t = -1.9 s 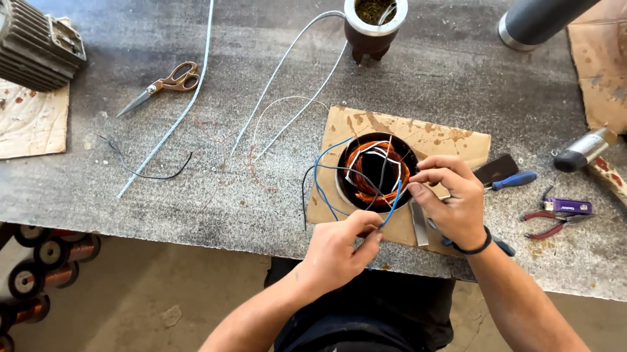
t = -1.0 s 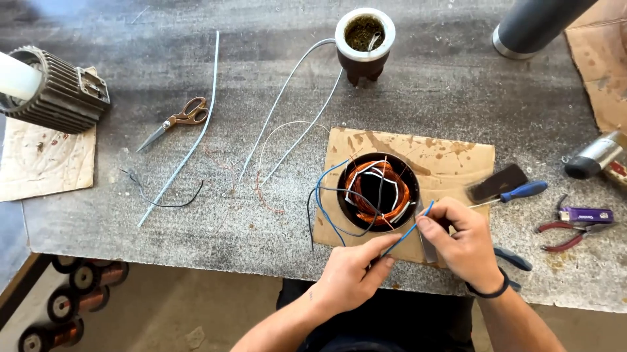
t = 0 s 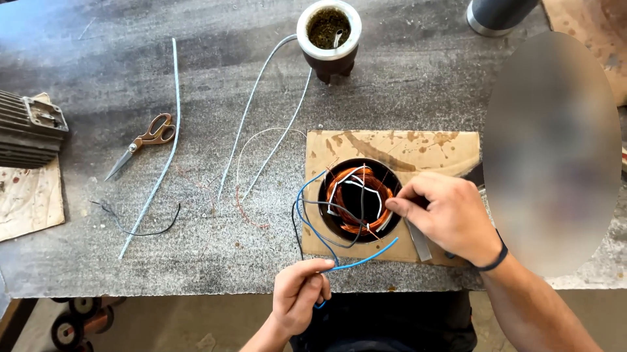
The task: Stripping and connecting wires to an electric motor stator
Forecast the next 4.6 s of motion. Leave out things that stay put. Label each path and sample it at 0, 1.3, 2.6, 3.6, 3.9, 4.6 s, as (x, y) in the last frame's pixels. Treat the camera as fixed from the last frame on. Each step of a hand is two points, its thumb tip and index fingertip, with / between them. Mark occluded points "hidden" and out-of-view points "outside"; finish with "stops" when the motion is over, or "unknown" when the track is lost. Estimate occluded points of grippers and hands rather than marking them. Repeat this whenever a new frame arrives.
blue insulated lead wire: (338, 269) (324, 260) (388, 246) (379, 245) (367, 259) (319, 237)
left hand: (316, 276)/(331, 264) (302, 277)/(311, 260) (380, 270)/(389, 257) (375, 274)/(382, 248) (357, 291)/(365, 257) (287, 244)/(296, 242)
right hand: (388, 204)/(401, 204) (386, 200)/(396, 196) (398, 202)/(394, 191) (395, 197)/(389, 179) stops

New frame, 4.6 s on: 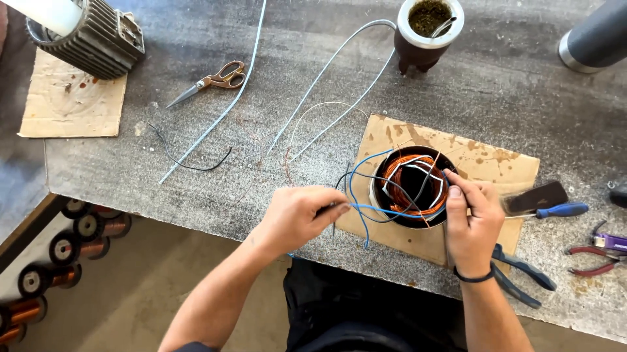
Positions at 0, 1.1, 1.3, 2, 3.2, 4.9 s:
blue insulated lead wire: (370, 208) (368, 194) (365, 200) (338, 204) (319, 205) (257, 173)
cutting pliers with dark blue handles: (507, 270) (507, 270) (507, 270) (507, 270) (507, 270) (362, 265)
left hand: (343, 204)/(351, 205) (345, 186)/(351, 184) (329, 195)/(329, 193) (299, 200)/(287, 205) (256, 212)/(259, 205) (234, 229)/(236, 229)
right hand: (456, 189)/(450, 171) (418, 214)/(451, 173) (413, 216)/(450, 173) (415, 216)/(451, 177) (415, 215)/(448, 181) (363, 267)/(354, 268)

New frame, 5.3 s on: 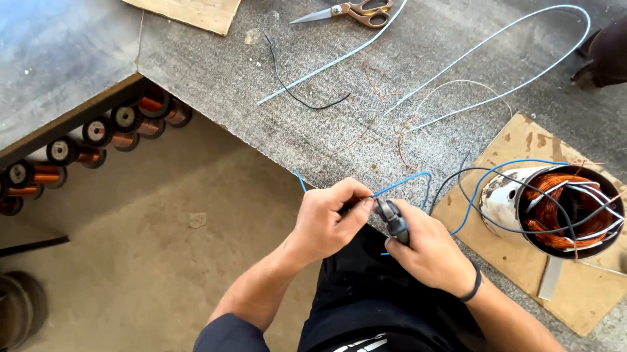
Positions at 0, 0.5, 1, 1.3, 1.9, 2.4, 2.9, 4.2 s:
blue insulated lead wire: (423, 174) (437, 175) (435, 128) (435, 128) (481, 172) (566, 215) (588, 325) (491, 302)
short blue wire offcut: hidden hidden (217, 83) (308, 38) (312, 69) stops
cutting pliers with dark blue handles: (394, 221) (401, 209) (404, 204) (418, 259) (543, 318) (582, 307) outside (541, 338)
left hand: (368, 201)/(368, 202) (381, 201)/(387, 201) (322, 124)/(334, 112) (338, 86)/(346, 87) (455, 223)/(469, 228) (468, 201)/(472, 196) (508, 322)/(506, 326) (446, 221)/(452, 215)
right hand: (392, 243)/(384, 214) (399, 222)/(397, 205) (401, 215)/(395, 194) (425, 242)/(417, 233) (540, 299)/(548, 287) (569, 297)/(604, 296) (512, 334)/(519, 315) (517, 306)/(522, 302)

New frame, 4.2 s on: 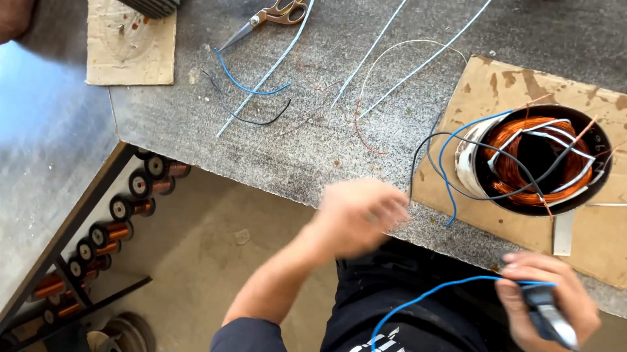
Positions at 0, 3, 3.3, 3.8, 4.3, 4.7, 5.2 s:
blue insulated lead wire: (431, 291) hidden (421, 303) (427, 278) (463, 274) (470, 276) (478, 282)
cutting pliers with dark blue handles: (542, 305) hidden hidden (529, 334) (519, 301) (592, 326) (505, 283)

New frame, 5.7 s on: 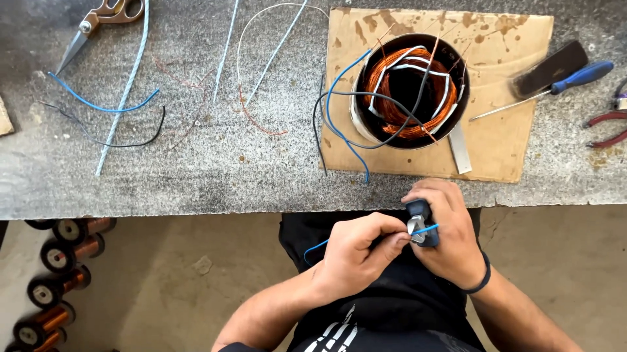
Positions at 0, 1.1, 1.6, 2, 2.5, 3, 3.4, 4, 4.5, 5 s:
blue insulated lead wire: (367, 238) (363, 240) (364, 241) (366, 239) (361, 239) (369, 249) (384, 232) (409, 200) (468, 208) (475, 156)
cutting pliers with dark blue handles: (420, 223) (423, 233) (417, 223) (425, 224) (413, 233) (428, 246) (528, 238) (510, 189) (509, 180) (509, 180)
left hand: (405, 236)/(406, 233) (406, 253)/(411, 244) (400, 247)/(399, 254) (406, 251)/(406, 253) (404, 256)/(401, 252) (411, 277)/(427, 268) (357, 262)/(385, 259) (399, 206)/(405, 193) (460, 212)/(465, 202) (470, 163)/(474, 154)
right hand: (401, 220)/(408, 199) (412, 215)/(413, 212) (405, 206)/(406, 195) (414, 197)/(412, 202) (401, 220)/(394, 218) (402, 241)/(408, 236) (474, 237)/(508, 229) (505, 206)/(513, 167) (473, 94)/(459, 38) (484, 97)/(488, 89)

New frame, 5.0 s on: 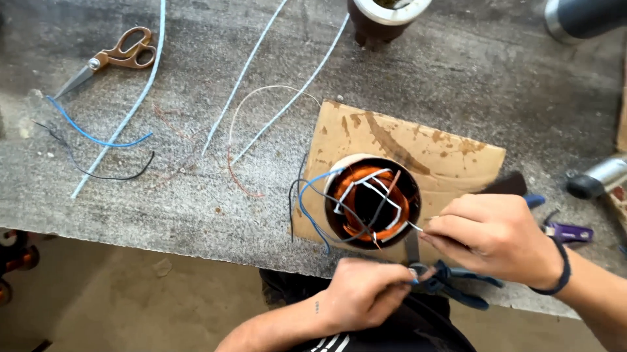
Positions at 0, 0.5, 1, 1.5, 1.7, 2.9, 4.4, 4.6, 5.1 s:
blue insulated lead wire: (411, 282) (373, 261) (330, 238) (334, 232) (334, 230) (330, 231) (340, 227) stops
left hand: (406, 287)/(411, 278) (417, 278)/(425, 270) (429, 239)/(432, 242) (426, 241)/(438, 236) (429, 239)/(435, 237) (429, 235)/(421, 240) (429, 232)/(430, 239) stops
right hand: (425, 239)/(429, 232) (440, 248)/(444, 246) (448, 245)/(449, 246) (447, 240)/(448, 239) (446, 239)/(447, 239) (431, 234)/(431, 234) (425, 246)/(432, 225) (436, 240)/(441, 231) (438, 240)/(429, 246)

